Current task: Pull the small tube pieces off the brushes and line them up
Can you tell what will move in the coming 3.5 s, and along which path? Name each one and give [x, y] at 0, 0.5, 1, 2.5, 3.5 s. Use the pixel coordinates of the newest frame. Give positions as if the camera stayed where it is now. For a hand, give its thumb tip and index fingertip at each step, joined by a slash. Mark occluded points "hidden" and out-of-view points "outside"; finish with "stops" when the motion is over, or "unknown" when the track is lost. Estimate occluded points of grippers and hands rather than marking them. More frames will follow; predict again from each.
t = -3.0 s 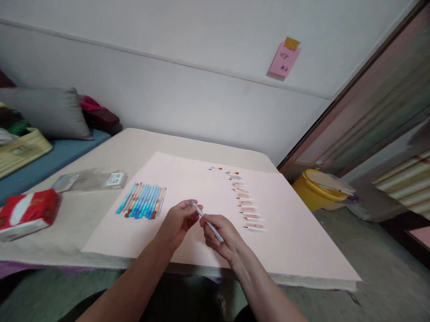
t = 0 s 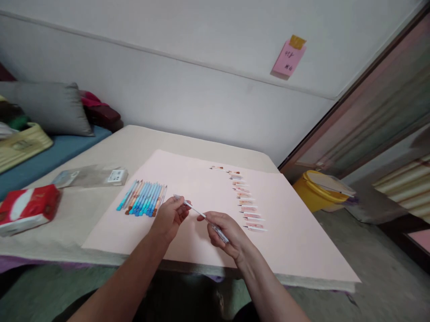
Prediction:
white pen barrel: [220, 233] [220, 230] [219, 229] [213, 219] [206, 222]
translucent pen tip piece: [179, 199] [186, 205] [183, 204] [195, 212] [196, 217]
thin white pen refill: [192, 208] [200, 216] [203, 216] [202, 214] [198, 217]
left hand: [186, 197]/[183, 200] [192, 203]/[189, 204] [190, 202]/[188, 204] [202, 212]/[201, 213] [199, 212]/[197, 216]
right hand: [208, 214]/[199, 218] [213, 208]/[210, 214] [211, 219]/[212, 217] [207, 220]/[208, 223] [204, 220]/[204, 223]

